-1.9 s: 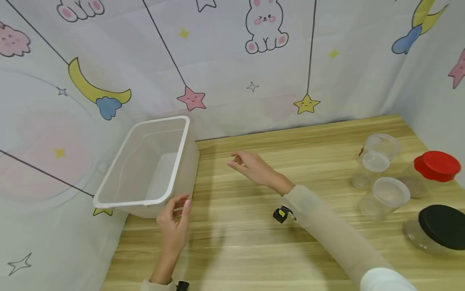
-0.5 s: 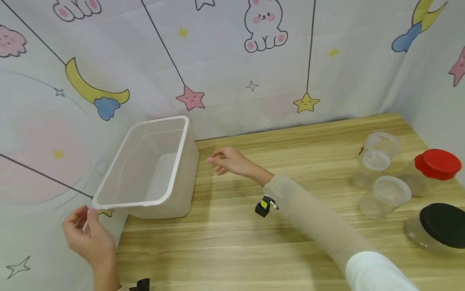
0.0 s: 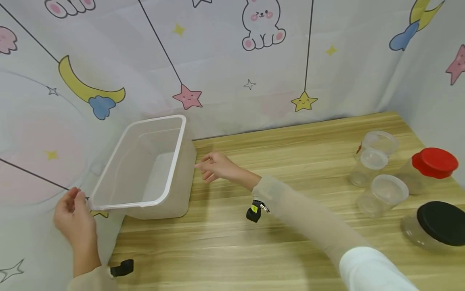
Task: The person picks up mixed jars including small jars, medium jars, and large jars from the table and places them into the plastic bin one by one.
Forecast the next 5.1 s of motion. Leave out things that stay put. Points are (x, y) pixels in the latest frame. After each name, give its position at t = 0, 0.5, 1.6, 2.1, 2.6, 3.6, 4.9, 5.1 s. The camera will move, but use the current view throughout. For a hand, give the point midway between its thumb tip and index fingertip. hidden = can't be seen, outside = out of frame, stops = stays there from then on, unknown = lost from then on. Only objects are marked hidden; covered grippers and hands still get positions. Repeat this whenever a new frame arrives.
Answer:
left hand: (81, 188) (88, 179) (102, 178) (103, 177) (103, 177) (105, 178) stops
right hand: (196, 163) (189, 165) (176, 172) (171, 172) (170, 171) (172, 172) (178, 173) (178, 174)

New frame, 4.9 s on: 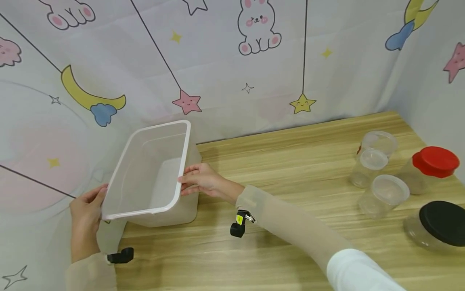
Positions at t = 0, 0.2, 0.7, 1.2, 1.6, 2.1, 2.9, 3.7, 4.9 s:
white plastic bin: (153, 172) (153, 172) (155, 173) (157, 173) (159, 174) (161, 174) (163, 175) (167, 176) (169, 176)
left hand: (109, 185) (109, 185) (111, 185) (112, 185) (115, 185) (117, 185) (118, 186) (120, 187) (122, 188)
right hand: (177, 177) (178, 177) (180, 178) (182, 178) (185, 179) (187, 179) (191, 180) (194, 181) (198, 181)

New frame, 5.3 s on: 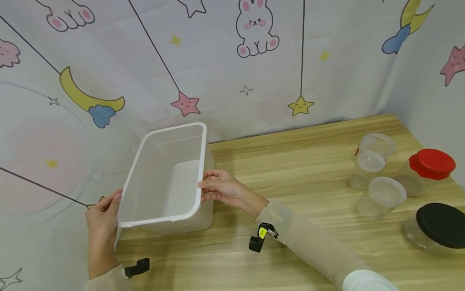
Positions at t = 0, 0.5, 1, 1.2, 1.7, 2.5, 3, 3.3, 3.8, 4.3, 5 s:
white plastic bin: (169, 178) (169, 177) (172, 178) (173, 178) (175, 178) (180, 179) (182, 179) (182, 178) (182, 179) (184, 179) (188, 179)
left hand: (121, 189) (122, 189) (124, 191) (124, 191) (126, 191) (131, 192) (132, 192) (132, 192) (132, 192) (135, 193) (139, 192)
right hand: (197, 182) (199, 182) (201, 183) (202, 183) (205, 183) (211, 183) (213, 183) (213, 183) (213, 183) (215, 183) (220, 183)

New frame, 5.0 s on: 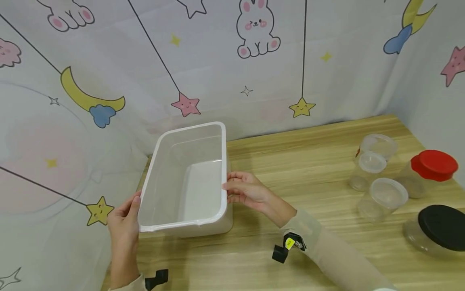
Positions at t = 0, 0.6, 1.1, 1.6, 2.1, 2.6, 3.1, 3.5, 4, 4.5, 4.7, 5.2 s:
white plastic bin: (188, 179) (191, 179) (193, 179) (196, 179) (199, 180) (202, 180) (204, 180) (206, 180) (207, 180) (210, 180) (211, 180) (215, 179)
left hand: (138, 193) (142, 192) (144, 192) (146, 192) (149, 192) (152, 193) (154, 193) (156, 193) (158, 193) (159, 193) (160, 194) (163, 193)
right hand: (220, 184) (223, 184) (226, 184) (229, 184) (231, 187) (235, 187) (238, 187) (240, 188) (242, 188) (244, 188) (245, 188) (249, 189)

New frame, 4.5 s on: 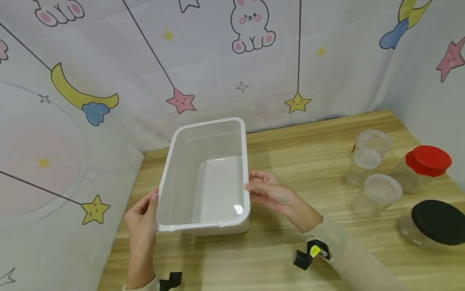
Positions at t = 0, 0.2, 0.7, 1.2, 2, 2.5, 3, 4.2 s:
white plastic bin: (206, 176) (208, 176) (211, 176) (215, 176) (220, 177) (224, 177) (228, 177) (238, 176)
left hand: (156, 191) (157, 191) (160, 191) (163, 190) (168, 192) (171, 192) (174, 192) (183, 193)
right hand: (241, 184) (242, 184) (246, 184) (250, 183) (255, 184) (258, 184) (262, 182) (271, 181)

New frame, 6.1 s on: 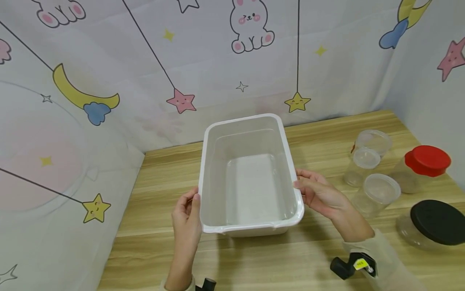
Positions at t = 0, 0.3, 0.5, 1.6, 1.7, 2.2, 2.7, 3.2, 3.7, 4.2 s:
white plastic bin: (250, 175) (252, 174) (254, 175) (260, 173) (261, 173) (264, 174) (265, 174) (267, 174) (270, 173) (273, 172)
left hand: (195, 191) (197, 192) (198, 191) (205, 191) (206, 191) (209, 191) (210, 191) (212, 191) (214, 191) (216, 191)
right hand: (284, 178) (286, 178) (288, 178) (296, 177) (297, 177) (300, 178) (302, 178) (304, 178) (308, 178) (311, 177)

